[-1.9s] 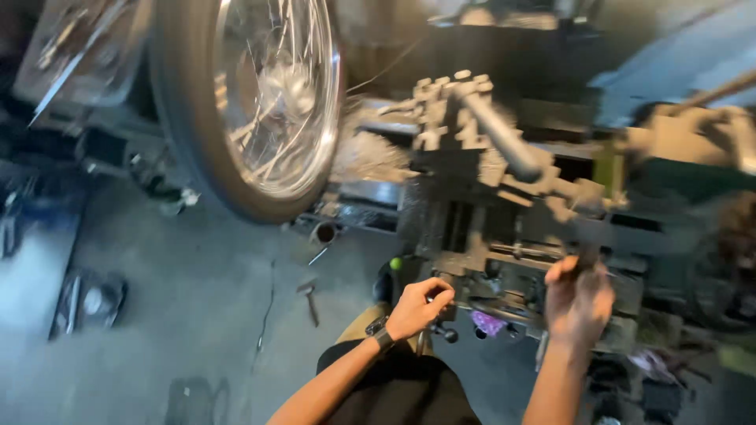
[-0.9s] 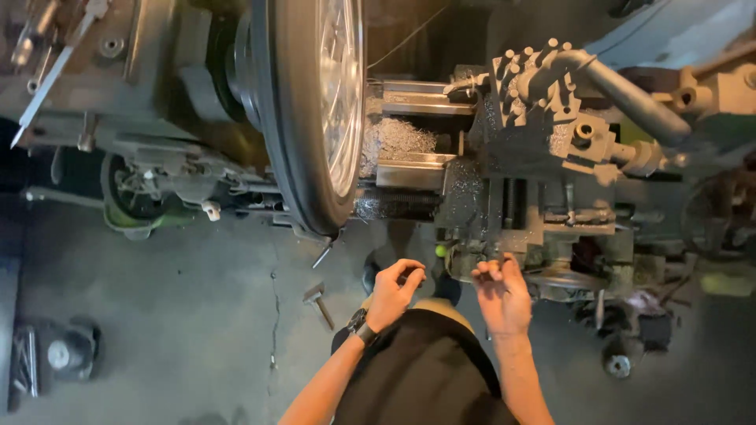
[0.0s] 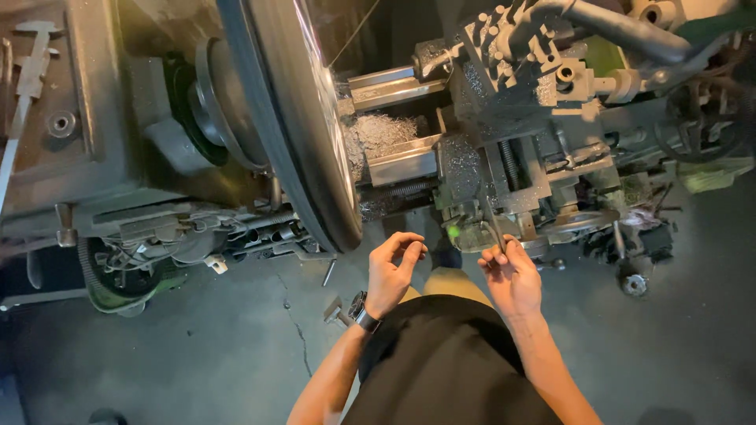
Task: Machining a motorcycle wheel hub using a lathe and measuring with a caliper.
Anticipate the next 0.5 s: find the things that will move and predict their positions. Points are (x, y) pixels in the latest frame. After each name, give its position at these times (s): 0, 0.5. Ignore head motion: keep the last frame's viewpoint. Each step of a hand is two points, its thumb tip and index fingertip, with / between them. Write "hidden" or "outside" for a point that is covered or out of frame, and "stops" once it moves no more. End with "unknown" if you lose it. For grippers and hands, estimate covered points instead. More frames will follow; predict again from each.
steel inside caliper: (494, 224) (469, 208)
left hand: (419, 245)/(422, 240) (416, 230)/(420, 225)
right hand: (514, 243)/(505, 238) (487, 218)/(477, 216)

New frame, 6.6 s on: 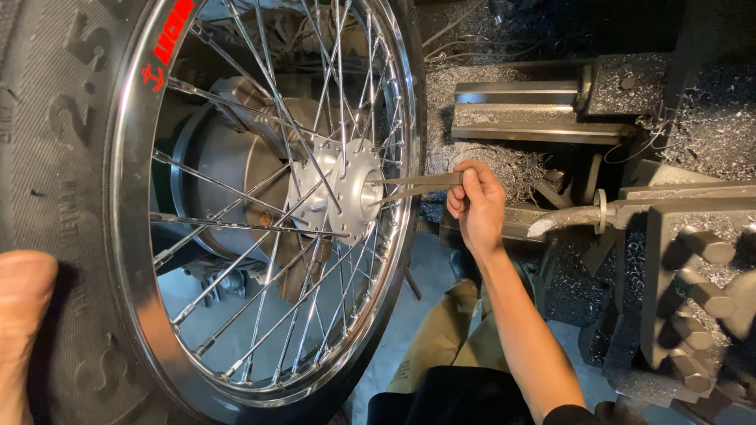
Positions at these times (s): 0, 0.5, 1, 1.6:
steel inside caliper: (425, 184) (427, 184) (450, 187) outside
right hand: (468, 171)/(456, 169) (471, 172)/(460, 171) (493, 181)/(482, 180) outside

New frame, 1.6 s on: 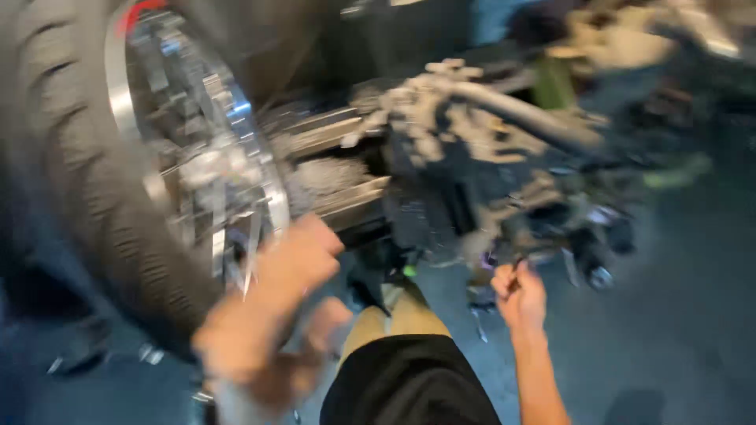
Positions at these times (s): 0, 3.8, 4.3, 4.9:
spoked motorcycle wheel with tire: (165, 171) (165, 171) (162, 179) (157, 189)
right hand: (522, 261)/(516, 263) (249, 215)/(240, 192) (246, 216)/(238, 195) (252, 206)/(240, 176)

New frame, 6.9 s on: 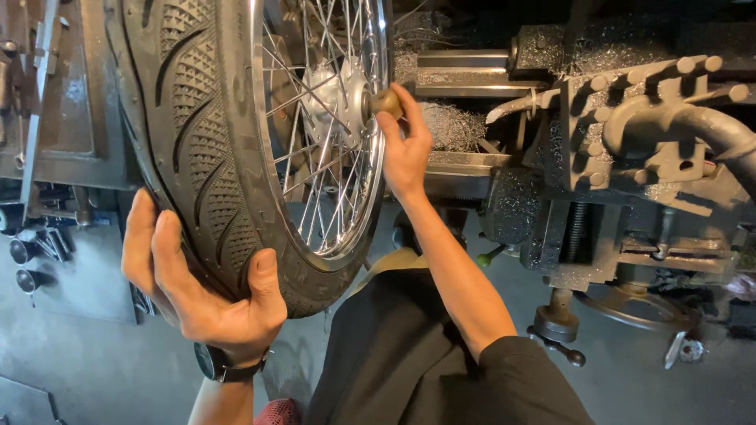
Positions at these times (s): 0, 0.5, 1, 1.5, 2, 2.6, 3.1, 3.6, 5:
spoked motorcycle wheel with tire: (283, 112) (279, 106) (285, 105) (282, 91) (276, 96) (290, 104) (310, 94) (288, 109) (283, 104)
short brass cylinder block: (385, 103) (384, 108) (398, 111) (411, 96) (423, 85) (395, 120) (412, 114) (410, 104) (415, 131)
left hand: (270, 251)/(159, 216) (267, 240)/(155, 206) (274, 238)/(165, 206) (267, 241)/(155, 211) (263, 245)/(138, 220) (278, 241)/(186, 201) (333, 273)/(328, 258) (309, 261)/(204, 229) (312, 283)/(208, 249)
right hand: (390, 111)/(402, 83) (398, 118)/(401, 97) (398, 117)/(399, 98) (399, 108)/(402, 88) (412, 100)/(418, 79) (402, 125)/(409, 102) (401, 124)/(421, 98) (402, 111)/(417, 82) (410, 145)/(421, 119)

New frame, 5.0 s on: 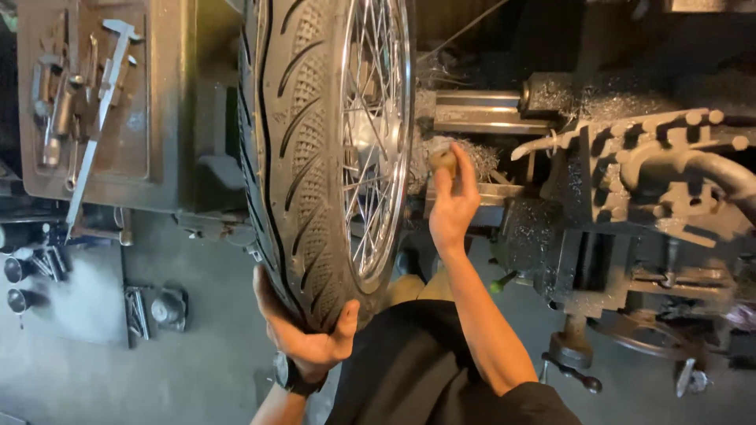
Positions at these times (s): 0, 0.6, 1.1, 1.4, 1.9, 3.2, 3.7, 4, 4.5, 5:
spoked motorcycle wheel with tire: (333, 136) (347, 124) (335, 144) (339, 132) (342, 143) (209, 218) stops
short brass cylinder block: (442, 158) (455, 170) (429, 121) (482, 116) (453, 141) hidden hidden hidden hidden hidden
lathe carriage handwheel: (644, 335) (644, 335) (644, 335) (644, 335) (644, 335) (644, 335) (651, 313) (669, 308) (682, 339) (682, 339)
left hand: (354, 304)/(256, 271) (336, 283)/(326, 265) (331, 276)/(244, 213) (344, 291)/(260, 236) (348, 294)/(267, 236) (655, 408)/(662, 381) (668, 404)/(668, 373) (652, 394)/(646, 364) (514, 362)/(511, 343) (407, 209)/(406, 211)
right hand: (436, 172)/(448, 148) (456, 175)/(465, 153) (425, 128)/(439, 102) (465, 123)/(475, 101) (444, 152)/(451, 127) outside (618, 324)/(643, 319) (645, 331)/(638, 331) (686, 356)/(676, 351) (580, 412)/(582, 400)

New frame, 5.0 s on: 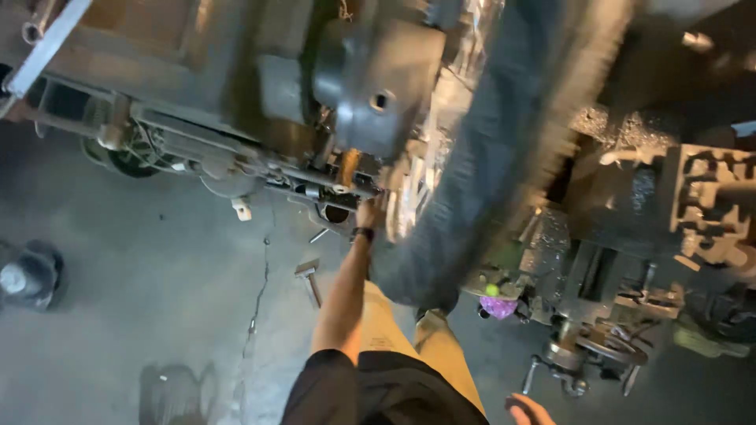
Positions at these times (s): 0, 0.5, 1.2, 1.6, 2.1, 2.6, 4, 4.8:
spoked motorcycle wheel with tire: (496, 130) (496, 130) (496, 130) (496, 130) (496, 130) (496, 130) (496, 130) (364, 66)
long steel rod: hidden (342, 200) (192, 314) (286, 311) (432, 237) (515, 153) (499, 115) (501, 111)
left hand: (380, 195)/(376, 199) (305, 255)/(303, 265) (208, 334)/(213, 331) (284, 325)/(281, 320) (433, 256)/(433, 246) (505, 137)/(508, 139) (470, 87)/(479, 82) (385, 262)/(356, 242)
right hand: (516, 404)/(518, 393) (337, 257)/(333, 241) (56, 13)/outside outside (629, 314)/(650, 236) (570, 266)/(559, 260) (528, 52)/(527, 59) (494, 67)/(497, 79)

